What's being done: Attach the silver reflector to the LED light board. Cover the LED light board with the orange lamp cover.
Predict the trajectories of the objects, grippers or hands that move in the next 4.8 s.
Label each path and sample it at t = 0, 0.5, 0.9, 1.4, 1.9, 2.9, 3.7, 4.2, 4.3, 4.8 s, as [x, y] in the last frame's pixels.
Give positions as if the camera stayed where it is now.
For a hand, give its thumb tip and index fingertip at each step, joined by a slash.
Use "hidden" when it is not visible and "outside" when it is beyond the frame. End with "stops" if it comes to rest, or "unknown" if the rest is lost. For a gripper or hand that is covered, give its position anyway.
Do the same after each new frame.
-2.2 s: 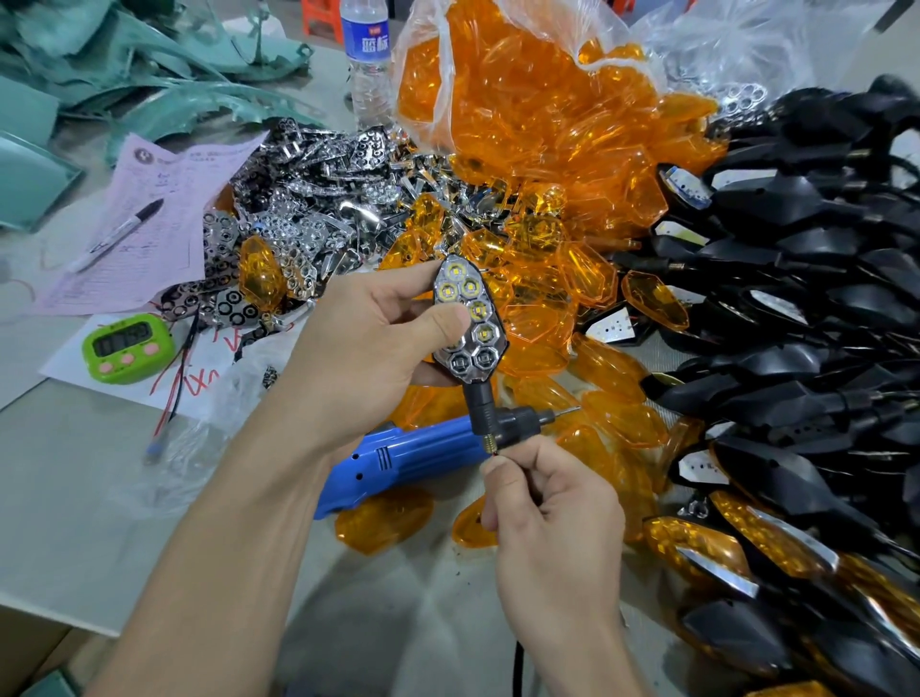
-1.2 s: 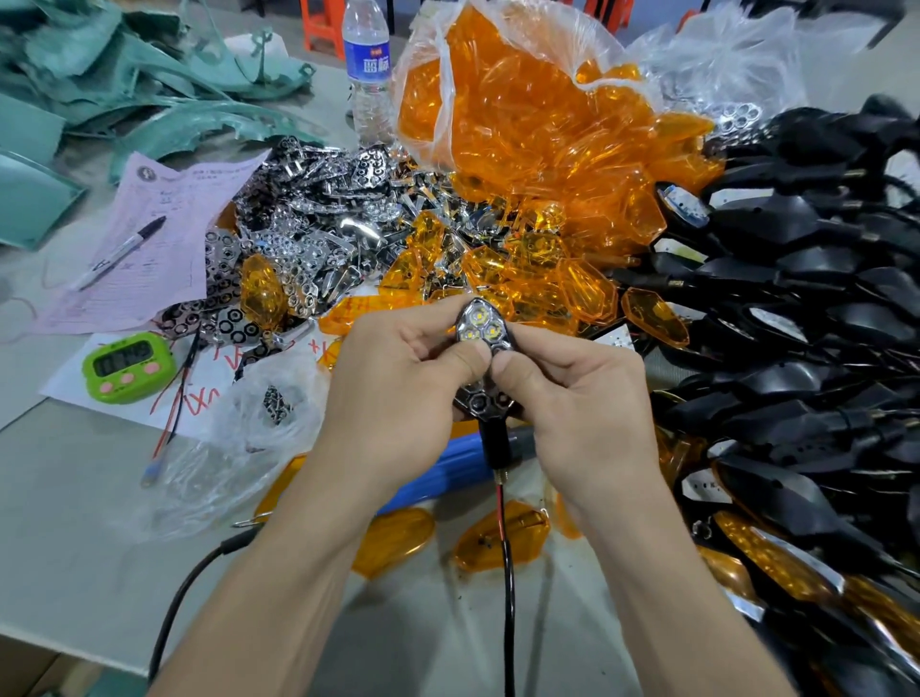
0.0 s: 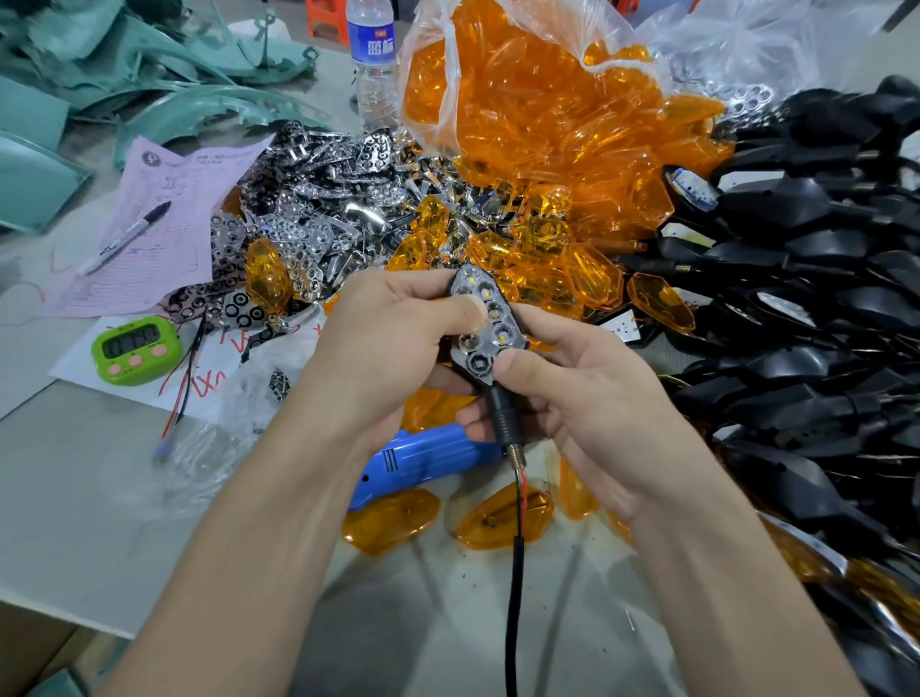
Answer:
black turn signal housing with LED board and cable: [487, 342] [490, 359] [443, 378] [444, 414] [473, 408] [485, 387] [504, 386] [522, 381] [521, 382] [535, 382]
silver reflector: [484, 325] [487, 346] [442, 370] [444, 406] hidden hidden hidden hidden hidden hidden
orange lamp cover with chrome strip: [503, 519] [503, 519] [503, 519] [529, 458] [490, 387] [498, 379] [529, 364] [541, 350] [541, 351] [505, 382]
left hand: [475, 306]/[499, 307] [475, 287]/[503, 310] [442, 304]/[452, 311] [448, 335]/[458, 334] [467, 342]/[486, 335] [469, 326]/[496, 323] [514, 367]/[515, 308] [537, 365]/[532, 296] [535, 358]/[539, 302] [463, 322]/[486, 318]
right hand: [487, 355]/[467, 316] [489, 381]/[481, 313] [526, 460]/[504, 452] [537, 443]/[523, 403] [490, 380]/[479, 345] [496, 390]/[516, 336] [524, 384]/[526, 323] [546, 376]/[558, 311] [547, 381]/[555, 321] [500, 398]/[499, 338]

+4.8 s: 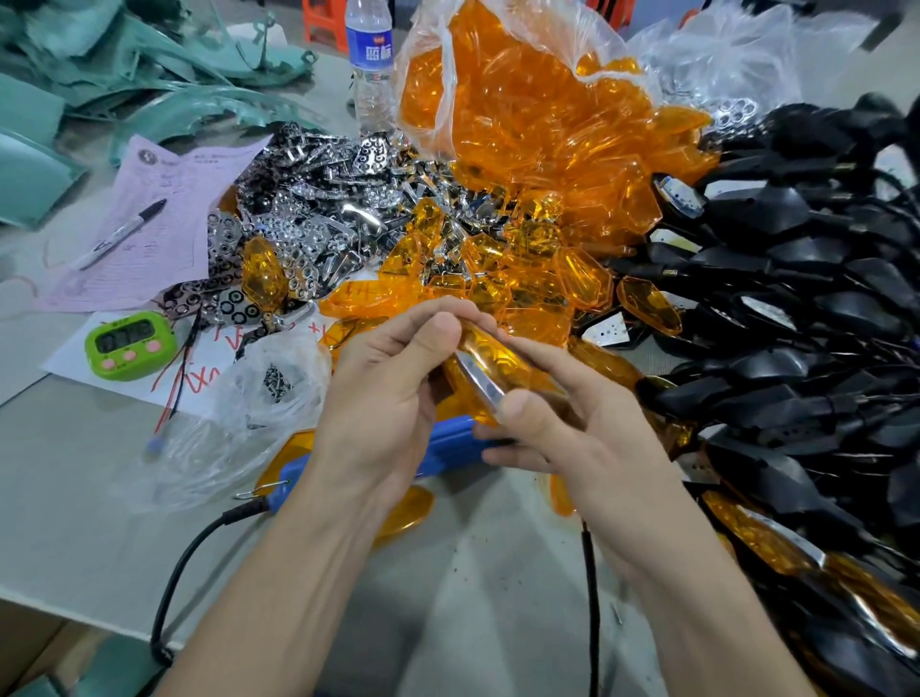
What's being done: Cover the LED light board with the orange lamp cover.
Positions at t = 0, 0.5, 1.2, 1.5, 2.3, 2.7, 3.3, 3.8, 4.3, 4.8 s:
black turn signal housing with LED board and cable: [525, 377] [519, 371] [522, 373] [529, 389] [510, 410] [508, 403] [531, 383] [492, 390] [515, 358] [501, 360]
orange lamp cover with chrome strip: [496, 374] [492, 378] [489, 378] [494, 382] [508, 387] [511, 382] [535, 361] [514, 368] [546, 337] [527, 340]
left hand: [456, 318]/[478, 315] [468, 336]/[484, 320] [450, 333]/[476, 337] [464, 328]/[493, 335] [487, 345]/[495, 353] [499, 325]/[511, 334] [506, 294]/[528, 297] [518, 309]/[526, 309] [511, 371]/[529, 298] [498, 363]/[498, 291]
right hand: [491, 390]/[491, 333] [498, 412]/[509, 329] [504, 412]/[483, 353] [536, 415]/[504, 337] [525, 426]/[499, 342] [531, 441]/[516, 348] [553, 416]/[537, 341] [500, 385]/[534, 366] [549, 366]/[557, 335] [515, 362]/[529, 344]

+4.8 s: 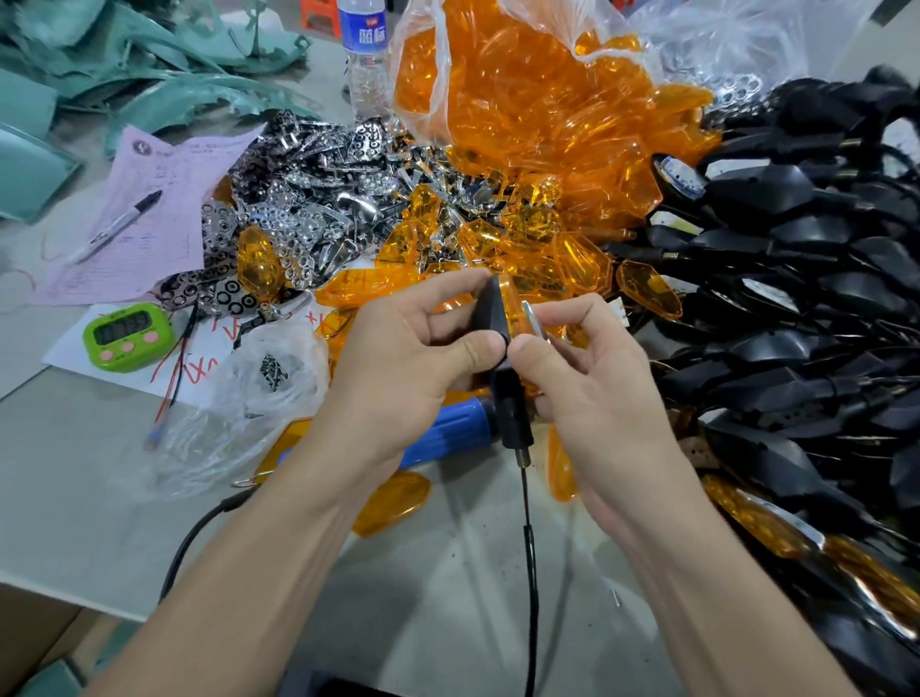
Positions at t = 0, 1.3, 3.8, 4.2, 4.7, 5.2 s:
black turn signal housing with LED board and cable: [496, 345] [518, 320] [514, 280] [514, 309] [532, 304] [503, 329]
orange lamp cover with chrome strip: [520, 323] [499, 345] [495, 314] [485, 328] [515, 312] [496, 301]
left hand: [493, 348]/[492, 276] [510, 382]/[509, 301] [514, 334]/[512, 247] [512, 354]/[502, 234] [507, 276]/[529, 271] [471, 223]/[519, 287]
right hand: [509, 346]/[524, 328] [523, 390]/[500, 322] [549, 324]/[531, 335] [515, 349]/[506, 292] [498, 334]/[489, 304] [481, 311]/[459, 296]

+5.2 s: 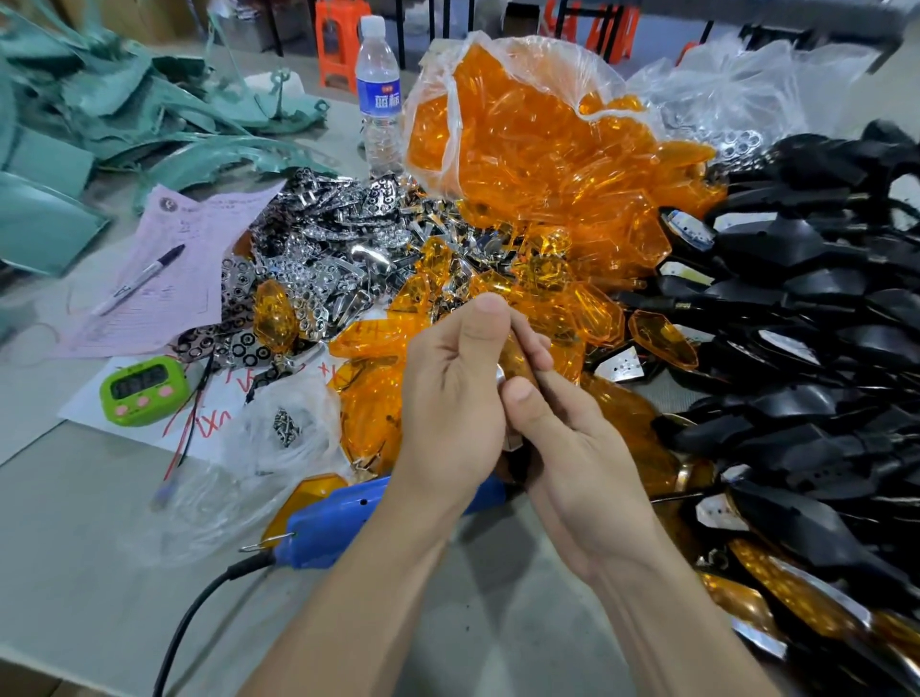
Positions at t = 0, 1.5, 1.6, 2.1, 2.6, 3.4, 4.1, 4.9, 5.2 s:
black turn signal housing with LED board and cable: [517, 395] [503, 429] [503, 430] [499, 334] [349, 360] [223, 372] [258, 366] [425, 378] [441, 385]
orange lamp cover with chrome strip: [510, 366] [518, 391] [518, 392] hidden hidden hidden hidden hidden hidden
left hand: [484, 290]/[533, 352] [515, 332]/[526, 359] [508, 338]/[516, 369] [481, 301]/[515, 316] [336, 324]/[371, 340] [272, 386]/[271, 384] [311, 391]/[304, 393] [473, 408]/[446, 403] [487, 413]/[456, 417]
right hand: [496, 379]/[473, 362] [526, 386]/[473, 384] [510, 376]/[464, 400] [499, 362]/[500, 368] [438, 358]/[462, 419] [285, 411]/[288, 409] [330, 374]/[320, 383] [455, 366]/[446, 363] [457, 379]/[471, 384]

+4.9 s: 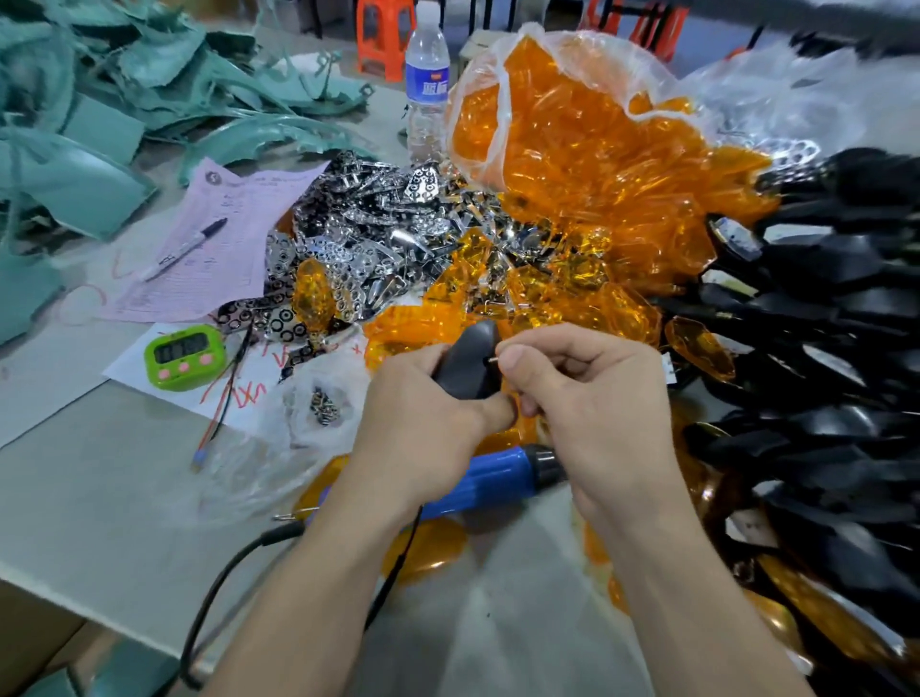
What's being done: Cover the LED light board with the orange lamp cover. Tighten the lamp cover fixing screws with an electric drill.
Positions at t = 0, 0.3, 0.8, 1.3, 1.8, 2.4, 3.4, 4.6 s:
black turn signal housing with LED board and cable: [467, 366] [482, 375] [407, 330] [305, 336] [457, 388] [420, 408] [477, 435] [483, 430]
blue electric drill: [460, 484] [460, 484] [434, 490] [521, 435] [807, 248] [642, 334] [755, 311] [735, 302]
left hand: [514, 400]/[485, 393] [527, 406]/[495, 408] [454, 345]/[454, 348] [351, 345]/[343, 350] [497, 429]/[477, 427] [463, 443]/[440, 441] [508, 465]/[491, 469] [520, 448]/[501, 456]
right hand: [500, 357]/[496, 353] [502, 371]/[518, 376] [493, 515]/[432, 427] [588, 436]/[520, 383] [701, 255]/[755, 230] [591, 370]/[611, 322] [650, 317]/[697, 281] [595, 336]/[657, 302]

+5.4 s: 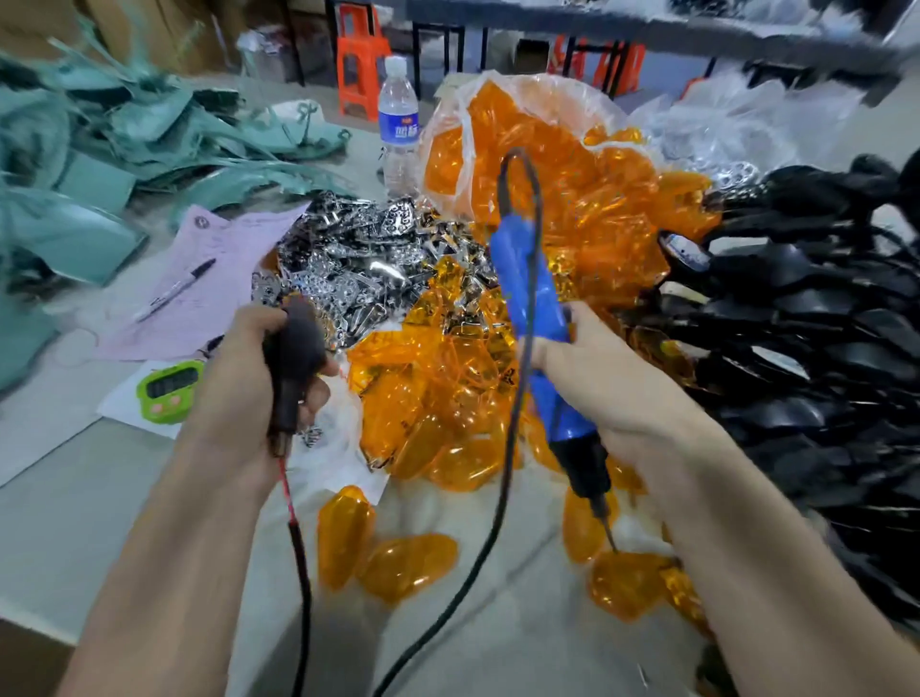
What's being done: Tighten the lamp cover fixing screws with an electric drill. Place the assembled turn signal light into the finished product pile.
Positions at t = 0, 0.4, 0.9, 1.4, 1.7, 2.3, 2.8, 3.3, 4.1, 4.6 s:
black turn signal housing with LED board and cable: [295, 352] [428, 339] [680, 314] [826, 533] [851, 528] [847, 511] [847, 511] hidden hidden hidden
orange lamp cover with chrome strip: hidden hidden hidden [832, 515] [857, 509] [842, 490] [842, 490] hidden hidden hidden
blue electric drill: [546, 352] [425, 393] [472, 410] stops
black turn signal housing with white LED board: hidden hidden hidden hidden hidden [765, 369] [761, 358] [561, 265] hidden hidden
right hand: [514, 357]/[527, 333] [442, 399]/[442, 368] [801, 464]/[784, 487] outside outside/[886, 498] [770, 374]/[733, 350] [788, 411]/[727, 388] [590, 295]/[580, 258] [550, 323]/[519, 293] [504, 302]/[495, 292]

